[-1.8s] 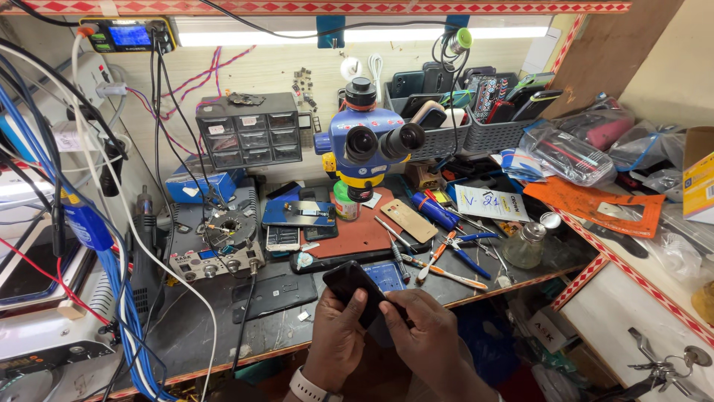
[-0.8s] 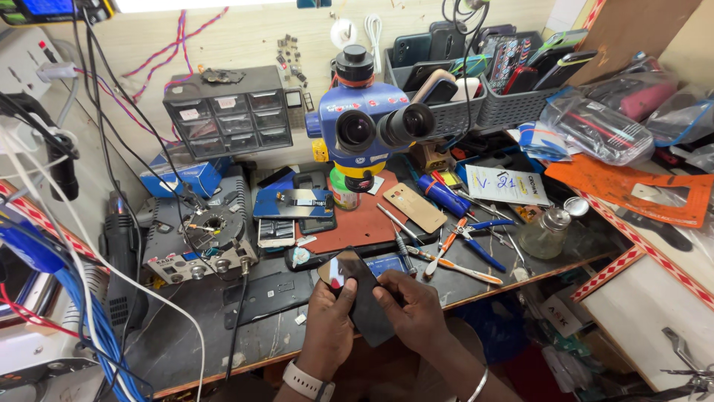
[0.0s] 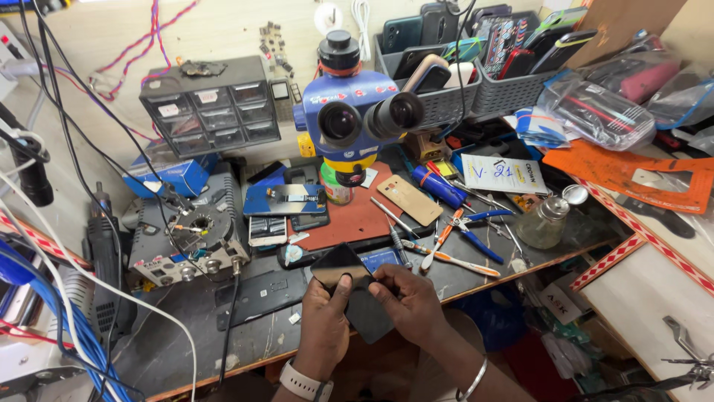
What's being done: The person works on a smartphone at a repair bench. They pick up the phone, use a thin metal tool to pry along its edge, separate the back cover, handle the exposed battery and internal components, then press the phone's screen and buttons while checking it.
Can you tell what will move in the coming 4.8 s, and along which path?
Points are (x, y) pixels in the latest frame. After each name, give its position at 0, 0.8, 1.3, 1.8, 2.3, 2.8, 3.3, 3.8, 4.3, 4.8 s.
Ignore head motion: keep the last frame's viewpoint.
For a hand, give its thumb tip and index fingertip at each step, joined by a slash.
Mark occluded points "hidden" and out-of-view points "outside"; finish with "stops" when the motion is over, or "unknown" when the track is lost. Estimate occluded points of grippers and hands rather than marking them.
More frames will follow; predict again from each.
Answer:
black smartphone: (357, 294) (361, 295) (359, 299) (350, 307) (354, 314) (356, 315) (355, 310) (360, 310) (356, 306) (355, 308)
left hand: (346, 276)/(345, 266) (346, 277)/(346, 263) (349, 282)/(351, 266) (337, 276)/(346, 265) (344, 284)/(350, 268) (350, 285)/(351, 264) (349, 284)/(348, 261) (359, 286)/(352, 260) (349, 280)/(344, 259) (346, 282)/(346, 262)
right hand: (373, 287)/(375, 277) (375, 286)/(374, 275) (356, 265)/(357, 259) (362, 303)/(355, 284) (364, 307)/(365, 297) (370, 303)/(376, 298) (371, 300)/(371, 290) (379, 297)/(385, 294) (390, 311)/(392, 306) (372, 306)/(375, 299)

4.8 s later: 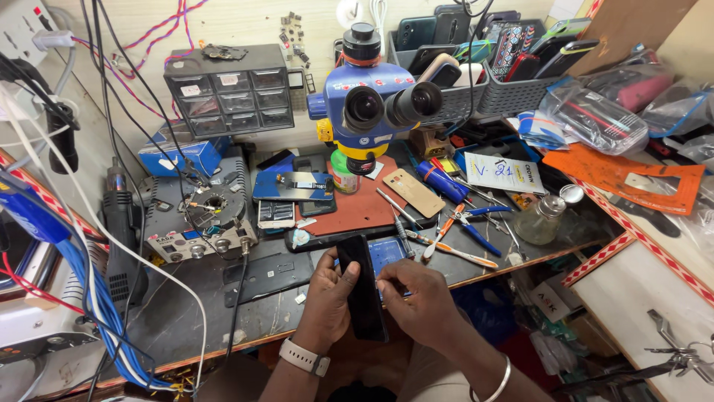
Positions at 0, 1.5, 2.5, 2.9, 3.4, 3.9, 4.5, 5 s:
black smartphone: (363, 288) (360, 285) (362, 285) (362, 286) (361, 287) (362, 290) (359, 285) (378, 309)
small white adhesive strip: hidden hidden hidden hidden hidden hidden (416, 303) (400, 318)
left hand: (356, 263)/(354, 246) (352, 263)/(347, 247) (354, 263)/(349, 248) (353, 263)/(348, 247) (352, 262)/(350, 246) (357, 267)/(353, 246) (348, 261)/(348, 247) (365, 285)/(365, 264)
right hand: (381, 285)/(383, 280) (374, 300)/(379, 277) (382, 282)/(381, 274) (382, 283)/(383, 277) (390, 278)/(384, 268) (378, 273)/(380, 281) (415, 292)/(405, 290) (402, 302)/(365, 303)

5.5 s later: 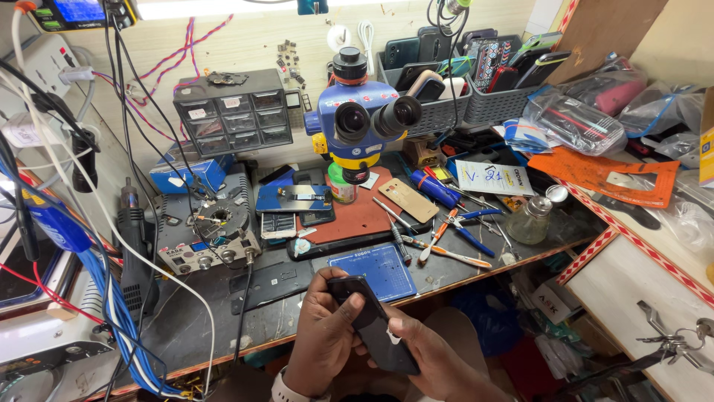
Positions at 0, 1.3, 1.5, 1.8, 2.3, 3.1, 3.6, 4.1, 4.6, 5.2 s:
black smartphone: (373, 324) (375, 332) (380, 330) (389, 329) (391, 328) (405, 329) (383, 316) (355, 300) (351, 299) (347, 297)
small white adhesive strip: (393, 336) (401, 343) (404, 343) (411, 342) (419, 342) (425, 344) (411, 317) (377, 297) (374, 292) (367, 285)
left hand: (355, 294)/(348, 276) (365, 298)/(354, 284) (370, 298)/(361, 284) (381, 298)/(371, 284) (386, 295)/(380, 280) (405, 297)/(396, 282) (376, 279)/(371, 263) (348, 289)/(341, 260) (346, 291)/(334, 253) (341, 290)/(327, 252)
right hand: (395, 314)/(359, 316) (399, 325)/(358, 325) (405, 324)/(366, 324) (413, 324)/(373, 322) (420, 327)/(377, 314) (431, 327)/(394, 306) (419, 304)/(373, 308) (382, 284)/(342, 297) (376, 283)/(344, 291) (366, 279)/(329, 294)

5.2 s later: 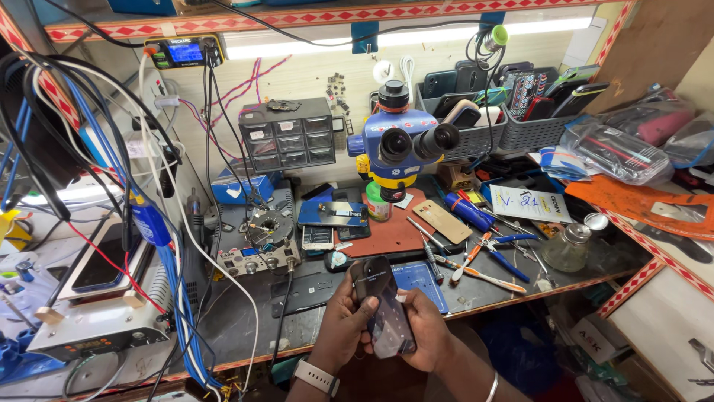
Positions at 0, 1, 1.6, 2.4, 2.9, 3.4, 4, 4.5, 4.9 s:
black smartphone: (382, 307) (381, 304) (374, 296) (373, 297) (374, 306) (376, 308) (373, 307) (372, 305) (366, 301)
small white adhesive strip: (400, 297) (397, 296) (400, 291) (382, 297) (405, 297) (377, 305) (375, 300) (374, 302) (379, 306)
left hand: (376, 299)/(363, 264) (375, 297)/(363, 263) (367, 301)/(348, 261) (367, 312)/(346, 261) (368, 301)/(366, 278) (379, 305)/(376, 303) (370, 300)/(371, 300) (368, 300)/(367, 300) (357, 292)/(362, 292)
right hand: (400, 291)/(364, 304) (397, 285)/(363, 298) (407, 279)/(375, 296) (388, 289)/(374, 304) (410, 291)/(405, 293) (377, 303)/(386, 310) (379, 298)/(385, 306) (379, 307)/(382, 307) (383, 311)/(391, 312)

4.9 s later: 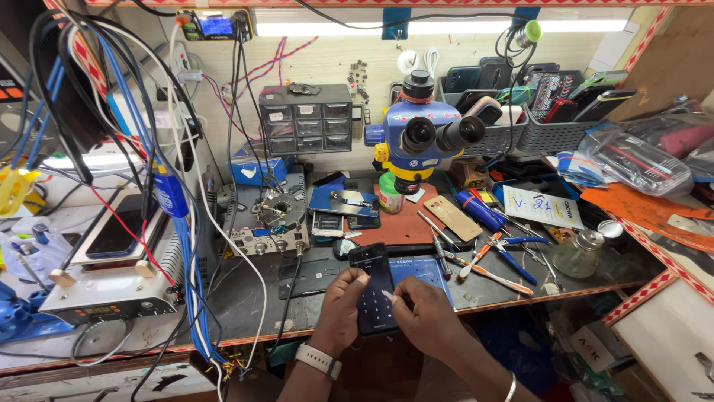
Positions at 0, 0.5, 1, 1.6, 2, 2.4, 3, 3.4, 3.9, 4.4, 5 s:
small white adhesive strip: (387, 295) (385, 288) (378, 280) hidden hidden hidden hidden hidden hidden hidden hidden
left hand: (366, 280)/(370, 281) (378, 287)/(377, 288) (367, 280)/(369, 280) (374, 288)/(369, 283) (375, 289)/(370, 283) (377, 289)/(371, 284) (378, 287)/(372, 283) (373, 282)/(368, 262) (371, 276)/(384, 265) (367, 271)/(385, 266) (367, 272)/(384, 264)
right hand: (391, 300)/(398, 302) (390, 299)/(395, 286) (386, 285)/(389, 280) (398, 305)/(400, 298) (394, 296)/(399, 295) (395, 296)/(399, 293) (395, 288)/(399, 290) (403, 285)/(412, 266) (394, 276)/(402, 257) (389, 275)/(400, 264) (386, 278)/(395, 261)

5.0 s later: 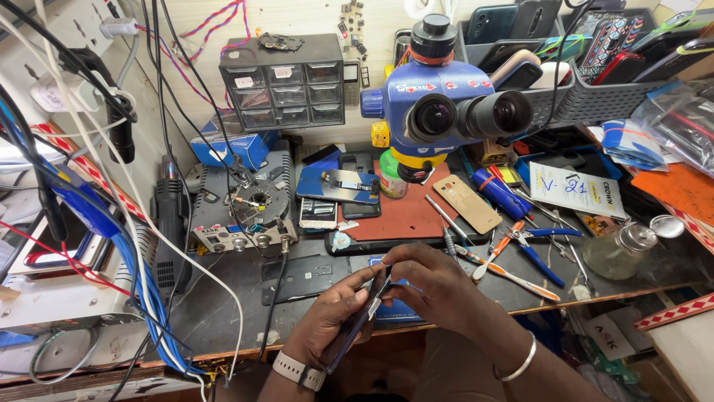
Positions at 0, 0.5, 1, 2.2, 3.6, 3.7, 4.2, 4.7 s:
black smartphone: (357, 317) (358, 321) (361, 324) (354, 328) (349, 319) (349, 321) (375, 332) (403, 334)
left hand: (361, 288)/(384, 270) (365, 291)/(382, 269) (366, 294)/(385, 274) (364, 291)/(383, 274) (362, 286)/(382, 265) (360, 284)/(381, 266) (320, 364)/(396, 309) (390, 365)/(399, 329)
right hand: (384, 299)/(396, 280) (388, 298)/(393, 289) (395, 303)/(409, 281) (376, 347)/(386, 312) (343, 379)/(340, 375) (336, 383)/(331, 374) (414, 304)/(434, 286) (421, 341)/(440, 312)

